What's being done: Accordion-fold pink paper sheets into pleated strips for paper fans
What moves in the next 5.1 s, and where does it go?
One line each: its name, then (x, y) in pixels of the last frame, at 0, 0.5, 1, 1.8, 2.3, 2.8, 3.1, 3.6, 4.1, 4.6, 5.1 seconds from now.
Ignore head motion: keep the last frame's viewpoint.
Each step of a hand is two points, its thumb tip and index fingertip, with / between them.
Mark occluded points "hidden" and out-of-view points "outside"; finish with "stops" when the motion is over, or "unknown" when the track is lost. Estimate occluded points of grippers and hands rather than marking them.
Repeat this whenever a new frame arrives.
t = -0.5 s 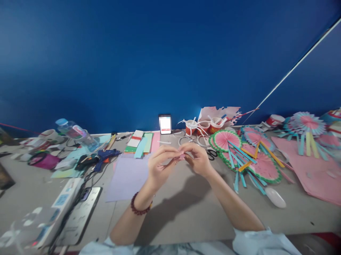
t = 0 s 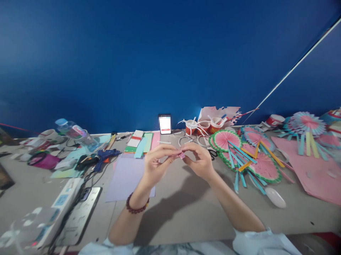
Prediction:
pink pleated paper strip: (182, 154) (183, 155) (180, 160) (177, 166) (178, 166) (181, 164) (179, 162) (180, 153) stops
left hand: (177, 156)/(181, 153) (177, 158)/(180, 156) (179, 162)/(179, 156) (180, 168)/(178, 164) (179, 165)/(178, 163) (181, 162)/(181, 162) (180, 160)/(173, 155) (179, 160)/(183, 156) (183, 163)/(186, 157) (183, 165)/(187, 159) (184, 165)/(188, 162)
right hand: (182, 156)/(180, 152) (185, 156)/(182, 154) (185, 159)/(181, 160) (182, 169)/(183, 166) (182, 172)/(182, 171) (182, 168)/(184, 168) (183, 165)/(185, 166) (184, 158)/(184, 158) (187, 160)/(187, 160) (188, 161)/(188, 162) (188, 160)/(190, 161)

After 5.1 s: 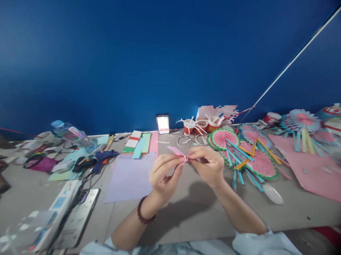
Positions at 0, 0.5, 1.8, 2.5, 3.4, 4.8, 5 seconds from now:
pink pleated paper strip: (179, 154) (182, 155) (179, 151) (181, 158) (179, 161) (178, 167) (178, 167)
left hand: (181, 164)/(185, 161) (182, 164)/(184, 159) (182, 163)/(185, 159) (184, 159)/(179, 149) (176, 146)/(173, 151) (168, 161)/(164, 164) (167, 162)/(163, 165)
right hand: (186, 159)/(187, 160) (186, 159)/(187, 160) (186, 158)/(185, 158) (187, 154)/(189, 152) (176, 155)/(174, 152) (183, 166)/(183, 167) (184, 166)/(185, 168)

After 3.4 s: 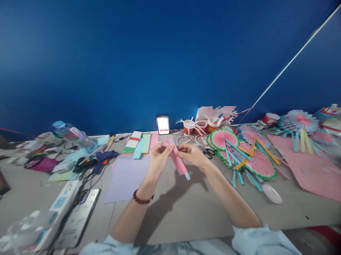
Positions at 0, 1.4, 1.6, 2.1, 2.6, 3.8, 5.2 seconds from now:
pink pleated paper strip: (178, 160) (177, 166) (177, 167) (177, 166) (179, 167) stops
left hand: (175, 145)/(172, 150) (168, 160)/(163, 164) (166, 161)/(163, 164) (163, 161)/(159, 166) (166, 165)/(164, 166) (169, 173)/(173, 172) (168, 168)/(170, 168)
right hand: (175, 154)/(174, 151) (182, 165)/(183, 166) (184, 165)/(184, 167) (187, 166)/(185, 163) (190, 165)/(187, 165) (195, 174)/(188, 168) (191, 164)/(188, 166)

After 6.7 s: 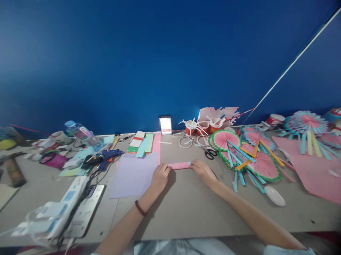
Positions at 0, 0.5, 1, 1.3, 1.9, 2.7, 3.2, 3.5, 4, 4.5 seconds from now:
left hand: (168, 170)/(171, 171) (171, 169)/(176, 169) (172, 165)/(175, 168) (172, 166)/(175, 168) (174, 169)/(174, 169) (171, 166)/(175, 168) stops
right hand: (192, 167)/(189, 169) (192, 166)/(188, 168) (191, 163)/(189, 165) (190, 162)/(188, 163) (192, 165)/(190, 166) (192, 164)/(189, 165) (190, 160)/(187, 161) stops

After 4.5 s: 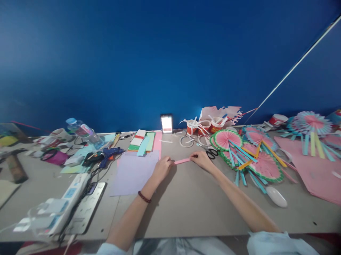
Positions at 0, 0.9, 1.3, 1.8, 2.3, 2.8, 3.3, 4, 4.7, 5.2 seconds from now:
pink pleated paper strip: (182, 161) (187, 160) (185, 153) (182, 142) (185, 139) (186, 140) (185, 141) (186, 141) (186, 141) (185, 146)
left hand: (174, 163)/(174, 164) (183, 162)/(183, 163) (185, 153)/(188, 152) (181, 142)/(185, 144) (183, 143)/(188, 143) (185, 143)/(188, 148) (183, 144)/(186, 144) (185, 144)/(187, 143) (184, 142)/(183, 153) (187, 145)/(189, 146)
right hand: (191, 158)/(189, 159) (190, 161)/(188, 159) (189, 151)/(186, 146) (184, 139)/(184, 137) (185, 138)/(186, 137) (187, 139)/(187, 139) (185, 141)/(185, 139) (188, 139)/(187, 139) (185, 140)/(185, 138) (190, 136)/(190, 138)

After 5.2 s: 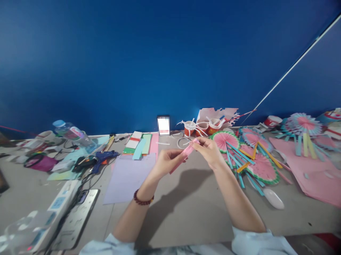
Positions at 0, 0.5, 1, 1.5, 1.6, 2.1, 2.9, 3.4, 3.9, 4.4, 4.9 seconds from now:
pink pleated paper strip: (185, 154) (185, 152) (186, 151) (191, 146) (191, 146) (192, 146) (195, 144) (196, 143) (196, 143) (195, 143) (189, 144)
left hand: (188, 154)/(189, 153) (186, 154)/(187, 154) (187, 152)/(188, 157) (186, 154)/(188, 151) (185, 154)/(187, 151) (184, 153)/(185, 153) (184, 153)/(184, 149) (184, 153)/(184, 151) (182, 152)/(184, 152) (182, 150)/(184, 150) (180, 151)/(179, 154)
right hand: (190, 143)/(191, 144) (190, 144)/(191, 145) (185, 154)/(185, 149) (189, 147)/(191, 145) (189, 147)/(191, 145) (189, 147)/(190, 146) (189, 144)/(191, 145) (189, 145)/(190, 144) (189, 144)/(191, 144) (189, 143)/(190, 143) (193, 137)/(189, 140)

